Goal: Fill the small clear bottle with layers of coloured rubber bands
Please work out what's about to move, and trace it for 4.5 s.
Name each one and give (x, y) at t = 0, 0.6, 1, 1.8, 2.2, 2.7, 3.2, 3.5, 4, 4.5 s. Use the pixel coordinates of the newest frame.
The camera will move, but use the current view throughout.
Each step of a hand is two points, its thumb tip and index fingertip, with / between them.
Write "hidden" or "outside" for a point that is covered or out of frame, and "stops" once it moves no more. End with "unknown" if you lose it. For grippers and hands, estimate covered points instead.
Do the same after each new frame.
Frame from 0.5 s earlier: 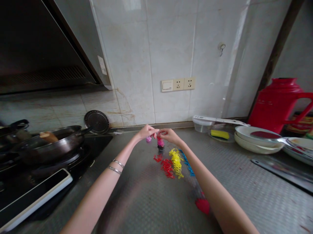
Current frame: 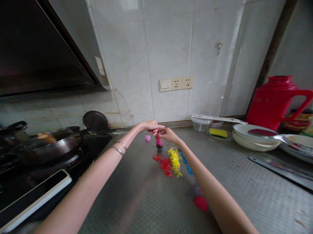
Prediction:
small pinch of red rubber bands: (156, 157) (156, 157) (156, 157) (158, 158) (156, 153) (158, 131) (159, 132) (159, 134) hidden hidden
left hand: (165, 127)/(154, 132) (161, 134)/(154, 138) (155, 161)/(152, 158) (156, 160)/(156, 162) (154, 153)/(154, 155) (156, 131)/(157, 132) (158, 132)/(159, 132) (159, 131)/(159, 131) (162, 145)/(161, 140) (162, 144)/(162, 141)
right hand: (158, 136)/(155, 134) (159, 136)/(157, 134) (158, 136)/(157, 134) (158, 136)/(157, 134) (158, 135)/(157, 133) (158, 135)/(157, 133) (158, 135)/(157, 133) (159, 135)/(157, 133) (159, 135)/(157, 133) (163, 131)/(162, 128)

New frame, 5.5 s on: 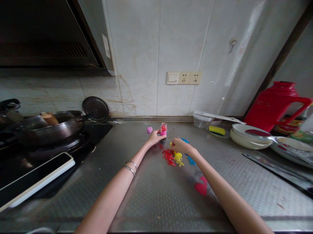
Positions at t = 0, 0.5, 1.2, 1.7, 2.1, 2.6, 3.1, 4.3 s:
large bunch of red rubber bands: (169, 157) (169, 157) (168, 156) (168, 154) (167, 154) (168, 152) (167, 146) (164, 124)
right hand: (172, 148)/(174, 152) (170, 150)/(170, 153) (173, 166)/(170, 155) (172, 158)/(171, 156) (173, 156)/(172, 157) (173, 153)/(171, 155) (171, 147)/(168, 148) (165, 124)/(165, 124)

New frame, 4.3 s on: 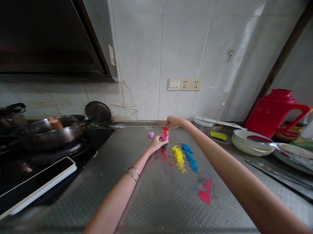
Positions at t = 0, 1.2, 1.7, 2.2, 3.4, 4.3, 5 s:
large bunch of red rubber bands: (166, 129) (166, 133) (165, 136) stops
left hand: (168, 142)/(167, 138) (168, 142)/(167, 138) (168, 142)/(168, 138) (168, 142)/(168, 138) (164, 143)/(162, 138) (169, 154)/(168, 154) (162, 158)/(166, 159)
right hand: (168, 129)/(167, 129) (170, 126)/(168, 127) (171, 137)/(172, 136) (167, 140)/(170, 139) (165, 139)/(166, 137) (176, 148)/(174, 147) (174, 157)/(168, 154)

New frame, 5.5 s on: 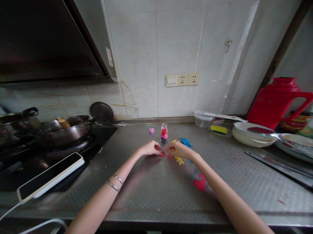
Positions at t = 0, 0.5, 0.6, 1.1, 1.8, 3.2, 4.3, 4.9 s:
few red rubber bands: (162, 153) (161, 152) (161, 151) (159, 124) (165, 124) hidden hidden hidden
few red rubber bands: (170, 155) (169, 153) (168, 153) (168, 153) (168, 152) (166, 119) hidden hidden
left hand: (163, 155)/(162, 152) (161, 156)/(162, 156) (161, 156)/(162, 156) (158, 127)/(159, 128) (165, 124)/(166, 124) (147, 135)/(148, 140) stops
right hand: (172, 154)/(168, 153) (171, 158)/(168, 153) (171, 157)/(167, 152) (173, 156)/(169, 154) (172, 156)/(169, 155) (166, 121)/(163, 120) (165, 154)/(162, 154) (165, 141)/(164, 143)

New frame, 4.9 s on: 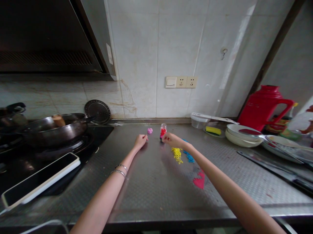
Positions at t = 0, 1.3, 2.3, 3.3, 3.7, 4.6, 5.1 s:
small pinch of yellow rubber bands: hidden (173, 143) (176, 142) (167, 121) (163, 126) (164, 129) (164, 129)
left hand: (147, 136)/(148, 141) (147, 135)/(148, 140) (167, 135)/(166, 131) stops
right hand: (165, 140)/(164, 143) (177, 140)/(176, 139) (177, 144)/(177, 145) (166, 122)/(166, 123) (165, 124)/(164, 124) (170, 137)/(167, 136) (175, 138)/(173, 138)

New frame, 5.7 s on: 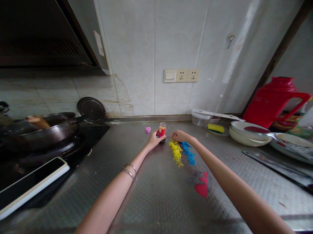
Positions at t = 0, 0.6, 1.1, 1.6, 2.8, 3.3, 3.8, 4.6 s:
bunch of yellow rubber bands: (173, 144) (170, 143) (169, 145) (170, 128) (163, 124) (162, 126) (162, 129) (163, 130)
right hand: (174, 139)/(172, 139) (172, 146)/(170, 143) (173, 145)/(170, 145) (170, 130)/(169, 130) (161, 118)/(164, 124) unknown

